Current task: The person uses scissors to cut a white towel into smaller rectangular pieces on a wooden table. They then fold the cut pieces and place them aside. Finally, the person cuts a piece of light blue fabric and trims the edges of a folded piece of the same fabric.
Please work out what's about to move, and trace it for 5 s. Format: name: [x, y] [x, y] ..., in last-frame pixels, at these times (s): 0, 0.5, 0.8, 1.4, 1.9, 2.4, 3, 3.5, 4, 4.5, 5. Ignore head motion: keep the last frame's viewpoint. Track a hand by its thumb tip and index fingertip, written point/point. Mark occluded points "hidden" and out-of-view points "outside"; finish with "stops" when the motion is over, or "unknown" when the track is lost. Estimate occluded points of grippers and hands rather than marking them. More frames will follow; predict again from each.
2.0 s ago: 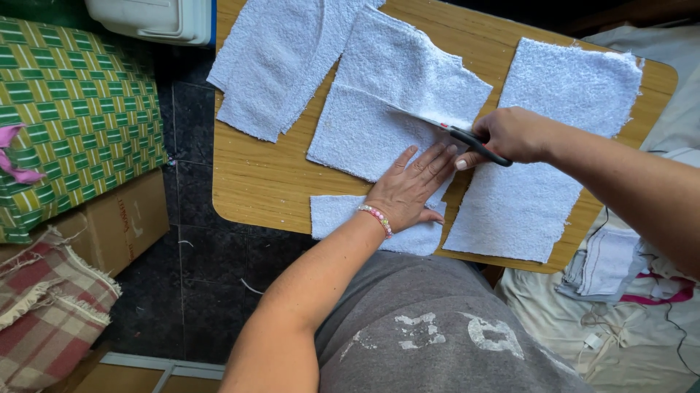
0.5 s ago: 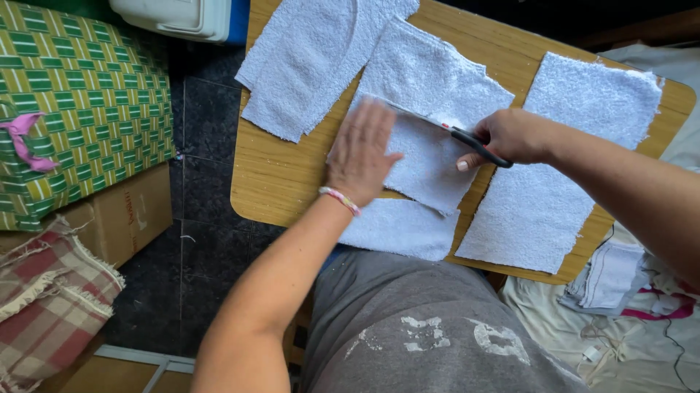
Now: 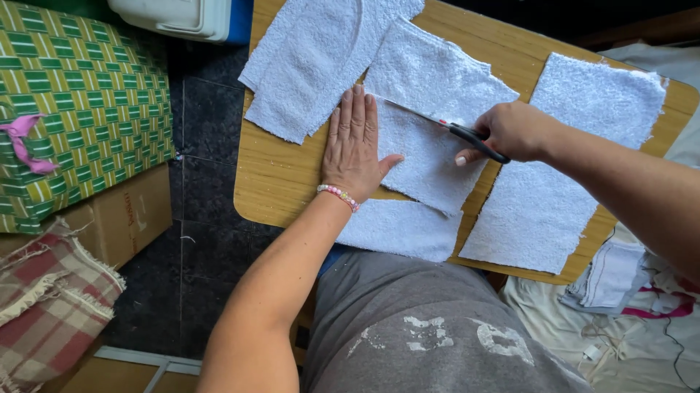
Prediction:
scissors with red and black handles: [451, 127] [442, 122] [456, 130] [455, 142] [448, 140] [446, 138] [437, 137] [478, 135] [568, 155] [566, 156] [568, 151]
white towel piece with notched edge: [430, 96] [430, 96] [447, 103] [444, 110] [442, 110] [442, 107] [444, 107] [461, 94] stops
rectangular white towel cutting: hidden hidden hidden hidden hidden hidden hidden [418, 175] [441, 171] [478, 265] [398, 223]
small white towel strip: [398, 228] [398, 228] [398, 228] [398, 228] [398, 228] [398, 228] [398, 228] [398, 228] [398, 228] [398, 228] [408, 252]
left hand: [404, 157]/[370, 97] [407, 159]/[362, 97] [410, 162]/[378, 101] [396, 123]/[388, 107] [402, 133]/[392, 133] [397, 130]/[392, 129] [402, 131]/[396, 130] [396, 128]/[391, 119] [451, 167]/[447, 143] [473, 251]/[478, 217] [365, 229]/[333, 202]
right hand: [452, 164]/[483, 158] [443, 161]/[475, 152] [458, 168]/[491, 163] [454, 179]/[484, 171] [446, 182]/[472, 165] [445, 179]/[472, 166] [437, 177]/[467, 163] [458, 175]/[484, 172] [565, 192]/[581, 196] [564, 193]/[589, 189] [443, 236]/[465, 200]

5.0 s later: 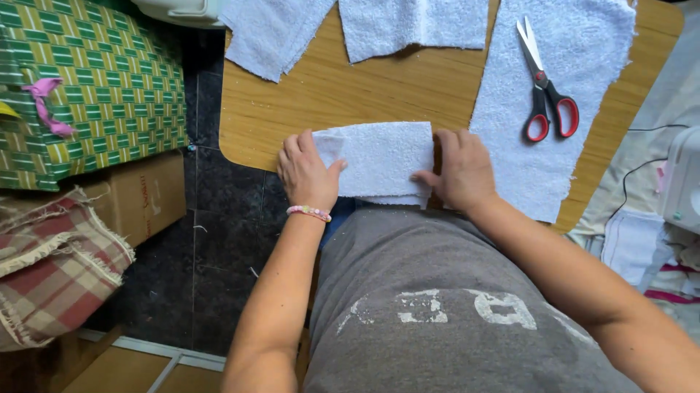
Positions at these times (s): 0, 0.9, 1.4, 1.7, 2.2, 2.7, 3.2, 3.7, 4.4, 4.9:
scissors with red and black handles: [542, 85] [542, 85] [544, 88] [540, 92] [668, 140] [620, 221] [592, 235] [594, 244] [604, 171] [579, 176]
white towel piece with notched edge: [413, 22] [421, 54] outside [315, 17] stops
rectangular white towel cutting: [374, 158] [420, 16] hidden hidden hidden hidden hidden hidden hidden hidden
small white towel strip: [392, 200] [425, 90] hidden hidden hidden hidden hidden hidden hidden hidden
large frayed white towel piece: [547, 107] [547, 107] [547, 107] [533, 116] [522, 136] [505, 105] [519, 98] [505, 109] [500, 138] [492, 142]
left hand: [342, 164]/[309, 134] [380, 45]/[364, 29] [308, 59]/outside [496, 190]/[515, 179] [489, 235]/[510, 192] [557, 104]/[581, 31] [552, 206]/[601, 144] [505, 231]/[537, 215] [566, 131]/[583, 125] [508, 119]/[515, 101]
right hand: [421, 175]/[440, 133] [439, 25]/[460, 1] [547, 102]/[571, 89] [542, 124]/[570, 102] [652, 158]/[659, 150] [606, 244]/[600, 228] [573, 259]/[584, 239] [578, 258]/[594, 249] [594, 207]/[617, 188] [570, 208]/[596, 189]

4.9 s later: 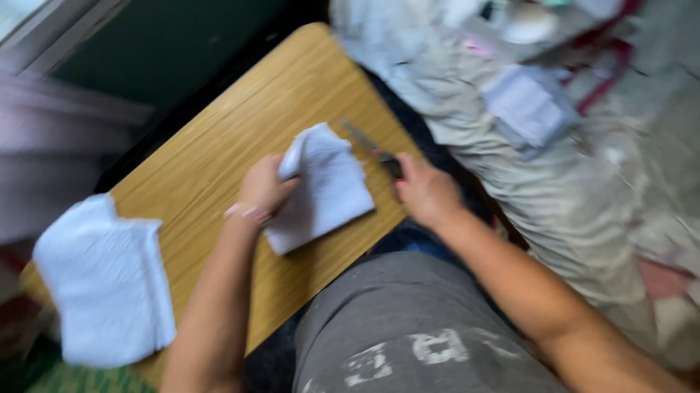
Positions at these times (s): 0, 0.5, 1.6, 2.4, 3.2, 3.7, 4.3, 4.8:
scissors with red and black handles: [383, 157] [359, 158] hidden [321, 139] stops
white towel piece with notched edge: [115, 289] [115, 289] [137, 270] [96, 317] [430, 93] hidden hidden hidden
pile of white towel pieces: [77, 222] [77, 222] [93, 233] [58, 309] [394, 72] hidden hidden hidden
large frayed white towel piece: [323, 188] [232, 223] [304, 201] [244, 320] [589, 21] [505, 93] [502, 105] [473, 110]
stack of light blue fabric pieces: [552, 126] [552, 126] [552, 126] [552, 126] [552, 126] [552, 126] [563, 78] [591, 76]
left hand: [299, 181]/[293, 164] [231, 248]/[229, 239] [112, 288]/[78, 304] [65, 320]/[52, 312] [449, 93]/[418, 80] [500, 81]/[485, 74] [523, 67]/[503, 60] [521, 85]/[491, 76]
right hand: [400, 183]/[398, 156] [395, 176]/[385, 162] [302, 219]/[295, 187] [280, 313]/[256, 321] [585, 34]/[612, 0] [542, 88]/[550, 75] [570, 91]/[582, 77] [609, 74]/[629, 70]

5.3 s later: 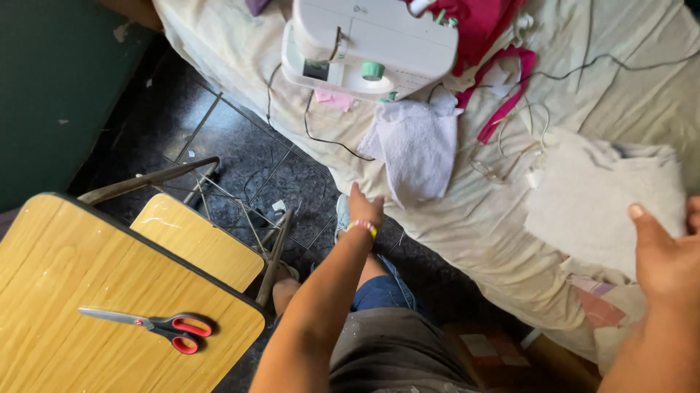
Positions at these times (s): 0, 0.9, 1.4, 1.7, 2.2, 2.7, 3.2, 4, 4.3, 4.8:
scissors with red and black handles: [151, 324] [151, 324] [151, 324] [151, 324] [152, 296] [153, 266] [147, 296] [131, 245] [131, 239] [119, 243]
stack of light blue fabric pieces: [604, 202] outside outside outside outside [67, 373] outside outside outside outside
left hand: [386, 196]/[361, 178] [74, 350]/[67, 333] [61, 372]/[70, 359] [55, 382]/[55, 369] outside outside outside outside outside outside
right hand: [633, 210]/[676, 210] [100, 320]/[79, 297] outside outside/[36, 379] [45, 377]/[31, 362] [158, 291]/[137, 273] [126, 326]/[134, 310] [123, 271]/[113, 264] [121, 263]/[118, 258] [114, 269]/[117, 256]

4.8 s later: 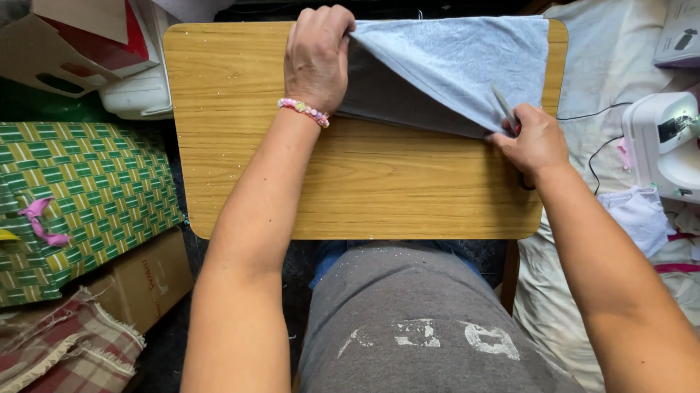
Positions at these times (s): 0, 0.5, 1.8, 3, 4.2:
scissors with red and black handles: [514, 126] [594, 113] [498, 180] [488, 100] [495, 103]
light blue cuffed fabric sleeve: [459, 63] [428, 59] [377, 180] [353, 181] [380, 180]
left hand: [342, 38]/[348, 35] [292, 45]/[303, 67] [274, 200]/[263, 206] [270, 191]/[257, 173] [409, 191]/[405, 180]
right hand: [495, 136]/[514, 133] [575, 114]/[570, 114] [472, 182]/[492, 182] [482, 122]/[488, 103] [439, 153]/[438, 146]

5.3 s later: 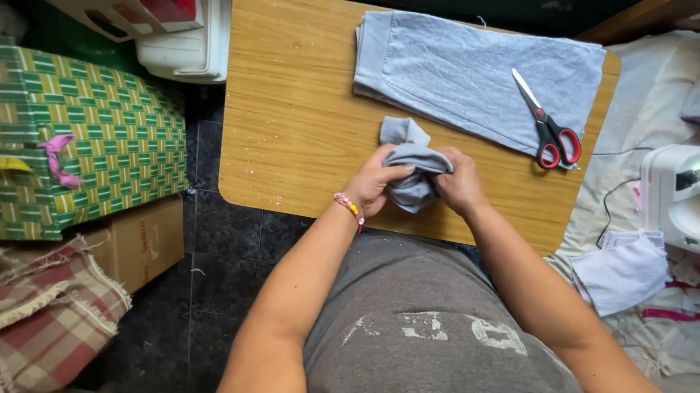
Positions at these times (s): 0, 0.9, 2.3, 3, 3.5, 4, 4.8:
light blue cuffed fabric sleeve: [413, 169] [407, 166] [351, 146] [361, 150] [361, 151] [369, 150] [369, 149]
left hand: [408, 173]/[407, 152] [381, 163]/[391, 148] [275, 130]/[249, 110] [440, 175]/[458, 155] [440, 163]/[443, 155] [427, 152]/[436, 150] [433, 162]/[448, 151]
right hand: [434, 176]/[420, 155] [414, 159]/[406, 138] [462, 158]/[472, 134] [456, 172]/[455, 134] [450, 163]/[452, 158] [459, 164]/[463, 150] [457, 164]/[449, 158]

